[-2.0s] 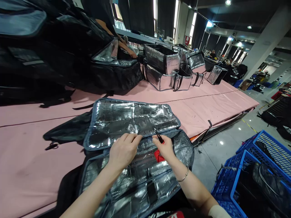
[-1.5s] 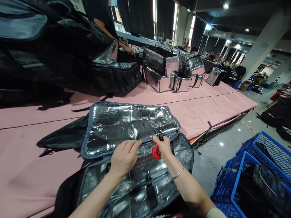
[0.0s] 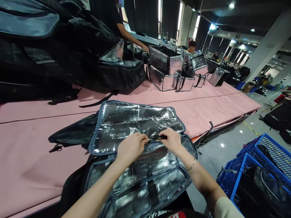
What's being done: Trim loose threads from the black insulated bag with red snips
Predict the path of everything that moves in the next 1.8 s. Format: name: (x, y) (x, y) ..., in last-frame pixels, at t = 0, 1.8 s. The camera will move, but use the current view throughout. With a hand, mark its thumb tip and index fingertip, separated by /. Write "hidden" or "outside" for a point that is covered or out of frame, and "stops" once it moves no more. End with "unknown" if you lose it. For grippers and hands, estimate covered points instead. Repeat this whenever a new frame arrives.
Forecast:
red thread snips: (159, 137) (140, 134)
left hand: (147, 137)/(146, 141) (102, 146)/(99, 148)
right hand: (159, 138)/(158, 137) (136, 137)/(136, 137)

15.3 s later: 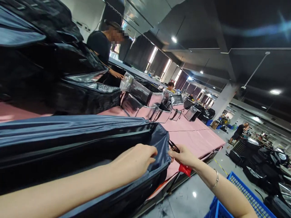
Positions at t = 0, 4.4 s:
black insulated bag: (91, 160) outside
red thread snips: (174, 147) outside
right hand: (166, 152)/(171, 159) outside

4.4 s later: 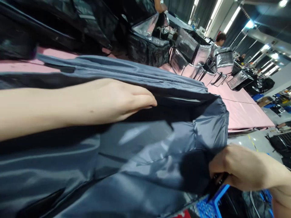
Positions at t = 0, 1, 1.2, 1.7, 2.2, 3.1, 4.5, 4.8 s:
black insulated bag: (116, 139) (140, 127) (147, 129) (152, 127) (150, 130) (148, 130) (140, 128) (140, 127)
red thread snips: (217, 182) (184, 97) (184, 93) (187, 89) (186, 97) (185, 91) (173, 98) (175, 98)
right hand: (223, 174)/(221, 183) (175, 102)/(179, 103) (174, 99)/(178, 100) (180, 92)/(184, 90) (182, 101)/(183, 95) (184, 95)/(182, 88) (181, 101)/(176, 98) (178, 104)/(174, 99)

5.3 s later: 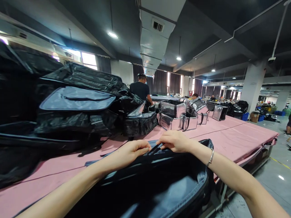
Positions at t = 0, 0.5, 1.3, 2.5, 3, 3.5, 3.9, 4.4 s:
black insulated bag: (139, 182) (141, 181) (143, 181) (133, 158) (141, 184) (136, 189) stops
red thread snips: (156, 148) (165, 140) (166, 143) (192, 178) (176, 208) (181, 204) outside outside
left hand: (153, 148)/(149, 155) (148, 150)/(151, 152) (156, 148)/(155, 150) (147, 135)/(147, 132) outside/(148, 217) outside outside outside
right hand: (160, 148)/(157, 146) (168, 140)/(167, 139) (170, 141)/(168, 140) (186, 174)/(184, 178) (169, 203)/outside (172, 199)/(176, 216) outside outside

